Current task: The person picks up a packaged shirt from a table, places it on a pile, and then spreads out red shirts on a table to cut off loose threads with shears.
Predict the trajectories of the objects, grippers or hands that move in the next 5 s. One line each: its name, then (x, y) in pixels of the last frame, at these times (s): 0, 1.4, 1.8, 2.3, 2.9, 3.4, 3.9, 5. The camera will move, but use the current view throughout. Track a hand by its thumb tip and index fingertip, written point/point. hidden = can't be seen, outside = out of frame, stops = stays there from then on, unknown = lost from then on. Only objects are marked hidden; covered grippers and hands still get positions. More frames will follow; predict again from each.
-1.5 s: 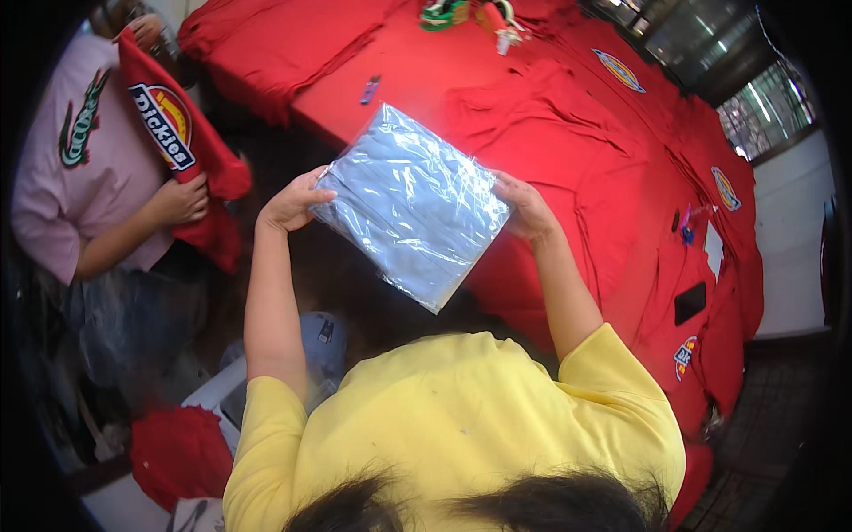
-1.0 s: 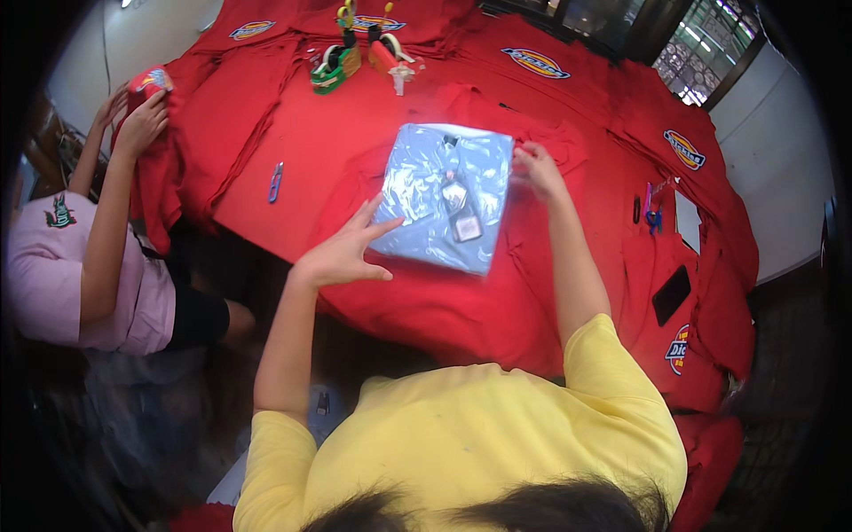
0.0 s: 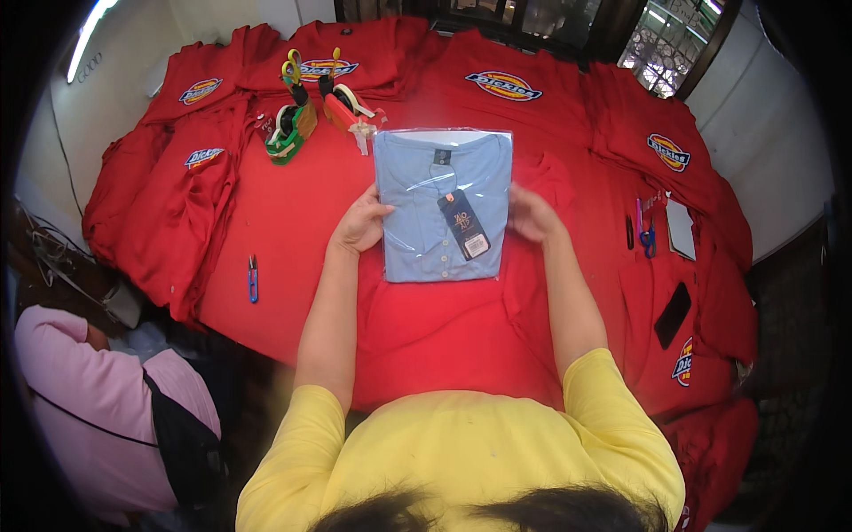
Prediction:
light blue shirt in clear plastic packaging: (443, 206) (452, 220) (454, 223) (454, 225) (455, 225) (460, 218) (363, 428) (366, 514)
left hand: (391, 211)/(398, 178) (390, 204)/(399, 182) (394, 208)/(402, 187) (395, 212)/(405, 189) (396, 204)/(405, 187) (418, 223)/(408, 185) (361, 452)/(348, 433) outside
right hand: (509, 188)/(492, 183) (510, 226)/(499, 206) (521, 220)/(498, 207) (526, 219)/(501, 210) (531, 205)/(501, 205) (531, 199)/(505, 197) (527, 163)/(500, 160) (347, 520)/(351, 525)

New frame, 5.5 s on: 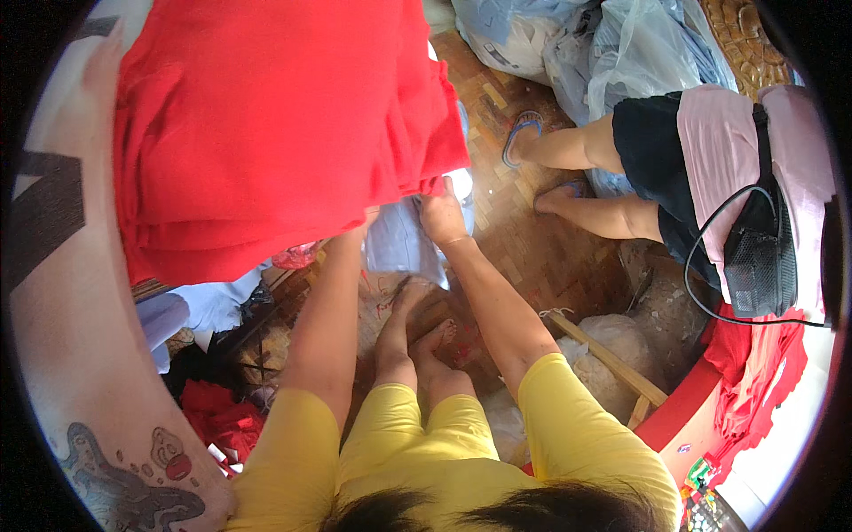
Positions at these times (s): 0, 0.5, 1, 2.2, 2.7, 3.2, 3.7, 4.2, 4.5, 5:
light blue shirt in clear plastic packaging: (402, 242) (377, 222) (373, 178) hidden hidden hidden hidden hidden hidden hidden
left hand: (369, 183)/(352, 167) (358, 156)/(346, 148) (387, 177)/(386, 177) (384, 155)/(371, 128) (429, 173)/(421, 149) (403, 167)/(394, 147) (343, 178)/(337, 169) (433, 241)/(447, 219) (592, 513)/(610, 503) outside
right hand: (414, 199)/(412, 190) (407, 164)/(402, 154) (409, 238)/(401, 231) (561, 442)/(574, 423) (543, 435)/(553, 414) (534, 423)/(541, 402) unknown

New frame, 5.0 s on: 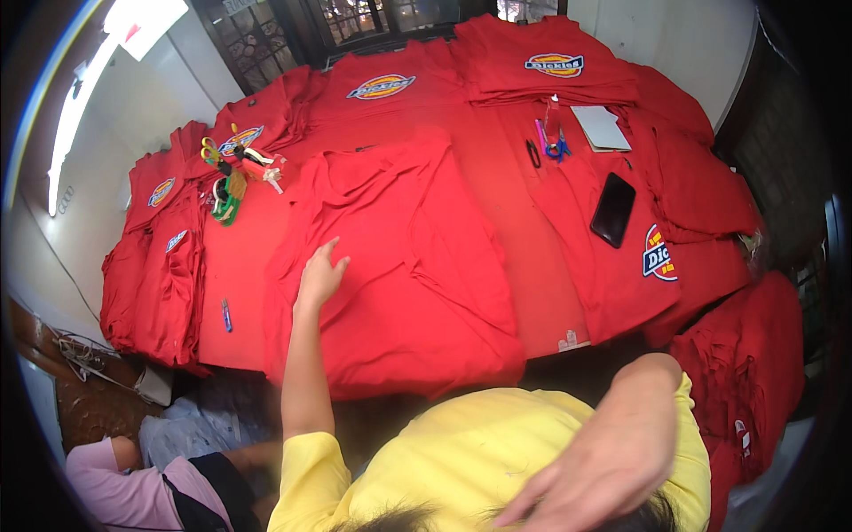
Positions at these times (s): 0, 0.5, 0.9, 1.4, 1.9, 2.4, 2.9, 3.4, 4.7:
black smartphone: (612, 209) (617, 211) (627, 212) (628, 211) (626, 209) (626, 216) (628, 219) (626, 217) (627, 204)
left hand: (346, 261)/(334, 239) (338, 219)/(323, 209) stops
right hand: (597, 527)/outside (614, 219)/(647, 221) (612, 225)/(652, 210) (613, 216)/(646, 216) (609, 214)/(644, 217) (647, 204)/(637, 209) (647, 213)/(638, 210) (615, 242)/(651, 215) (616, 224)/(650, 207)

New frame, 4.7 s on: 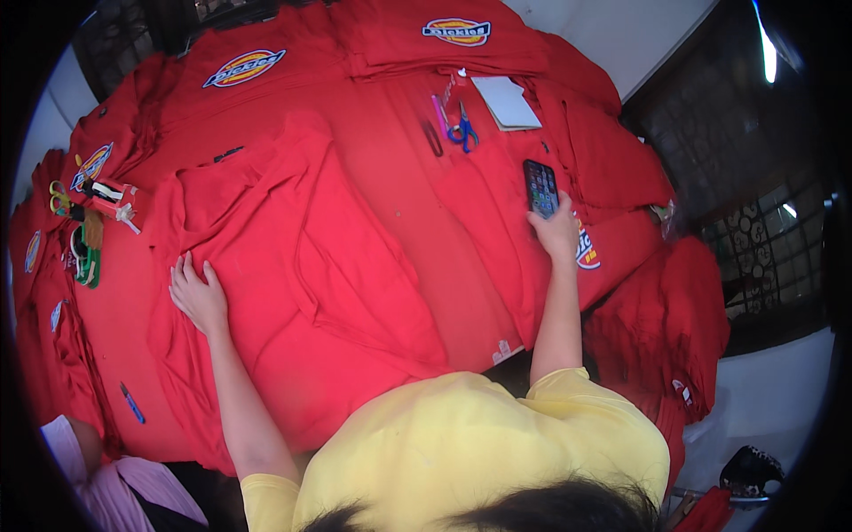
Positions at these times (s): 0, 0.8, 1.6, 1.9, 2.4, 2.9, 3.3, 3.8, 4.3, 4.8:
black smartphone: (542, 190) (500, 111) (485, 109) stops
red T-shirt: (293, 279) (293, 279) (293, 279) (288, 295) (281, 302) (301, 302) (296, 299) (295, 303) (280, 290) (305, 274)
left hand: (204, 263)/(185, 255) (209, 267)/(189, 258) (175, 355)/(160, 344) (170, 346)/(162, 335) (164, 349)/(162, 343) (186, 377)/(182, 372) (205, 387)/(197, 384) (204, 388)/(195, 376) (140, 327)/(134, 317) (179, 173)/(176, 162)
right hand: (532, 213)/(567, 192) (498, 103)/(525, 85) (326, 218)/(319, 197) (172, 190)/(169, 186) (182, 176)/(182, 175) (288, 183)/(285, 176) (344, 212)/(334, 210) (328, 216)/(331, 211) (228, 108)/(233, 104) (315, 113)/(323, 102)

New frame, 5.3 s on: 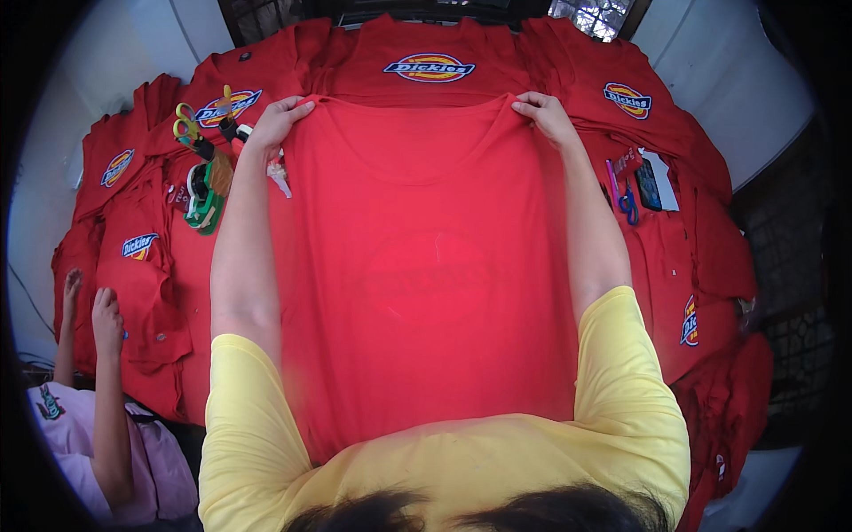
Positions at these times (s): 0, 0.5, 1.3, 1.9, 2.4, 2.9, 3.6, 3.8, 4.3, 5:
red T-shirt: (429, 273) (425, 268) (427, 330) (425, 333) (439, 299) (465, 292) (453, 301) (445, 305) (448, 316) (441, 308)
left hand: (313, 102)/(319, 102) (305, 103)/(312, 102) (311, 277)/(320, 269) (311, 277)/(320, 269) (340, 129)/(327, 106) (500, 152)/(500, 135) (382, 171)/(385, 163) (377, 181)/(379, 170) (372, 193)/(378, 184) (359, 194)/(381, 178)
right hand: (514, 105)/(512, 104) (525, 101)/(523, 100) (533, 272)/(526, 264) (534, 270)/(528, 265) (578, 183)/(581, 164) (579, 291)/(585, 280) (487, 378)/(478, 366) (483, 384)/(474, 373) (487, 392)/(478, 382) (478, 370)/(479, 353)

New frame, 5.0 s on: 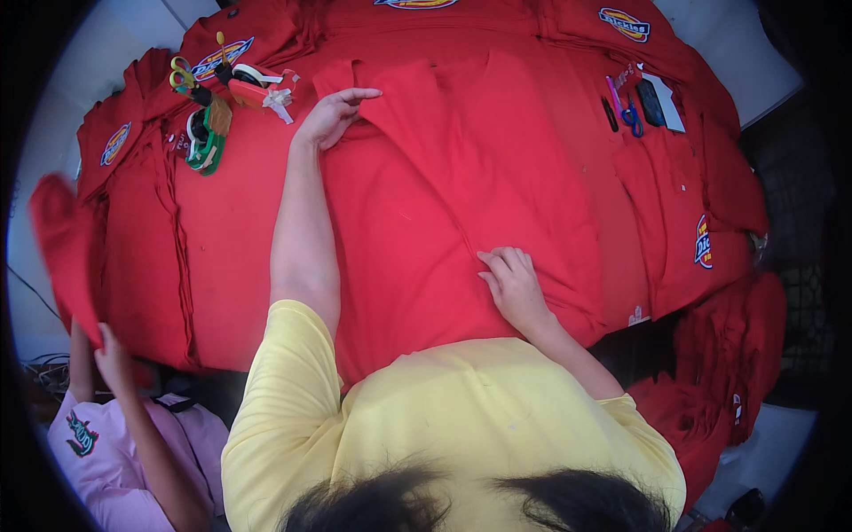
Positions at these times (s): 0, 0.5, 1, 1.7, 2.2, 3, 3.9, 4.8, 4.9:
red T-shirt: (446, 213) (462, 217) (463, 219) (439, 226) (443, 231) (440, 252) (423, 201) (390, 203) (390, 203)
left hand: (356, 109)/(377, 93) (372, 92)/(369, 101) (375, 87)/(374, 95) (292, 222)/(282, 220) (412, 217)/(404, 205) (267, 277)/(267, 289) (310, 292)/(287, 270) (268, 349)/(266, 346) (266, 317)/(264, 314)
right hand: (488, 272)/(488, 254) (581, 181)/(574, 173) (585, 178)/(578, 171) (592, 218)/(595, 204) (455, 144)/(457, 146) (603, 196)/(609, 199) (543, 274)/(552, 246) (361, 192)/(363, 187) (385, 203)/(385, 199)

